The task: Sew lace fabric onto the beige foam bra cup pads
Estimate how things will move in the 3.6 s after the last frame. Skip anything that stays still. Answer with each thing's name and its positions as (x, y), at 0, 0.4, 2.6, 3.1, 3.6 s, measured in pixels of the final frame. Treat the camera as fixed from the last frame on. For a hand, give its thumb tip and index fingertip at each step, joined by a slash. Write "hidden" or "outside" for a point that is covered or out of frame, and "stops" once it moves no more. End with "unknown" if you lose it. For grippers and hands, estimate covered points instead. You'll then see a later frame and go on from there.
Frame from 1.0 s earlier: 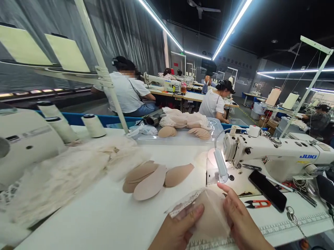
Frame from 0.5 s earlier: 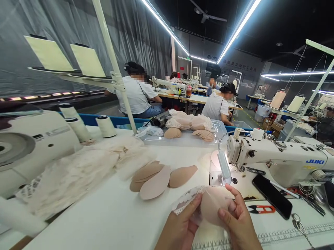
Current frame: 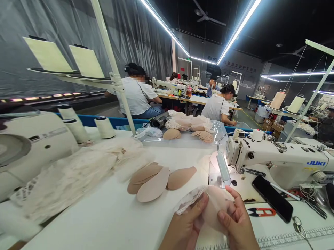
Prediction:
lace-covered bra cup: (210, 206) (210, 202) (221, 199) (220, 192) (220, 191)
left hand: (208, 193)/(205, 182) (211, 186)/(214, 188) (206, 197)/(216, 202) (211, 188)/(217, 193) (210, 190)/(215, 195)
right hand: (220, 212)/(226, 188) (220, 216)/(225, 189) (234, 191)/(227, 197) (238, 183)/(232, 187) (238, 185)/(231, 187)

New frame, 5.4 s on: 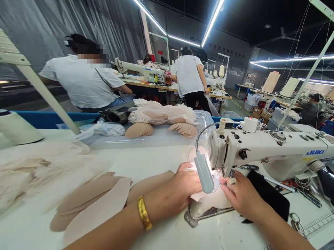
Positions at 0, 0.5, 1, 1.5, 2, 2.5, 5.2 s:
lace-covered bra cup: (210, 194) (211, 195) (212, 193) (205, 189) (204, 188) (197, 165) hidden
right hand: (224, 186)/(220, 186) (225, 184)/(221, 185) (224, 185)/(219, 186) (221, 197)/(216, 205) (220, 190)/(217, 195) (222, 190)/(218, 195) unknown

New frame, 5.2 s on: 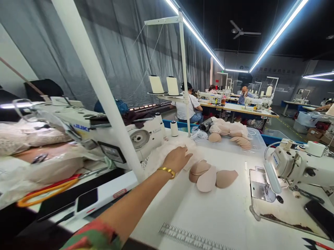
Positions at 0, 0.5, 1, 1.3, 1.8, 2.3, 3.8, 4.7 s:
pale beige foam pad: (207, 180) (207, 180) (207, 180) (207, 180) (207, 180) (207, 180) (243, 213) (256, 198)
sheer cream lace piece: (184, 146) (205, 172) (236, 210) (250, 213) (249, 200) (250, 229) (258, 231) (259, 202)
sheer cream lace piece: hidden hidden (225, 218) (235, 229) (216, 183) stops
red thread snips: (318, 246) (318, 246) (287, 228) (266, 217) (297, 222) (327, 240) stops

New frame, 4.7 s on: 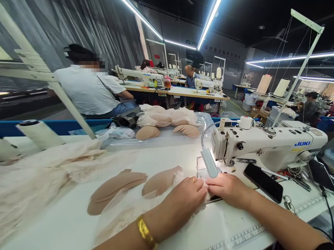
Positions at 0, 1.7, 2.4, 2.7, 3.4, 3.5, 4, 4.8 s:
pale beige foam pad: (206, 189) (211, 188) (202, 188) (198, 220) (203, 223) (204, 223) (205, 223) (215, 196)
sheer cream lace piece: (206, 194) (206, 194) (200, 189) (192, 222) (195, 227) (195, 227) (198, 224) (215, 207)
right hand: (213, 189)/(210, 195) (222, 184)/(219, 189) (206, 192)/(208, 180) (201, 234)/(209, 200) (214, 226)/(218, 194) (215, 227)/(218, 194) (213, 231)/(218, 195) (224, 184)/(218, 192)

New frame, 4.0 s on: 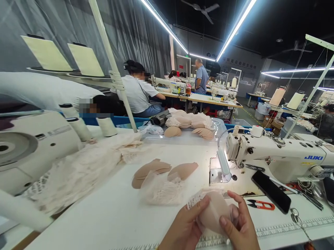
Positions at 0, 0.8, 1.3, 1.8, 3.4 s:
pale beige foam pad: (214, 212) (223, 193) (224, 189) (223, 187) (225, 182)
sheer cream lace piece: (210, 209) (223, 204) (224, 201) (223, 195) (226, 185)
left hand: (210, 194)/(214, 193) (209, 199)/(209, 204) (210, 194)/(209, 200) (208, 189)/(211, 195) (221, 175)/(222, 184)
right hand: (221, 219)/(226, 193) (232, 184)/(226, 190) unknown

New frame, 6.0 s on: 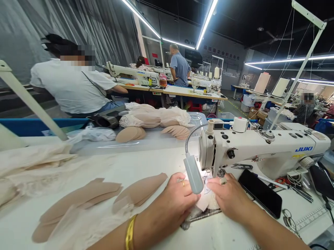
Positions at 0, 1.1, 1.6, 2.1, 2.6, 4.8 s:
pale beige foam pad: (205, 197) (206, 194) (205, 195) (199, 200) (197, 174) hidden
sheer cream lace piece: (205, 194) (207, 191) (205, 193) (199, 200) (196, 174) hidden
left hand: (185, 200)/(197, 207) (184, 200)/(195, 206) (192, 205)/(195, 217) (194, 187)/(198, 197) outside unknown
right hand: (221, 193)/(209, 193) (220, 185)/(213, 185) (218, 199)/(214, 206) (217, 195)/(207, 196) (219, 194)/(208, 197) unknown

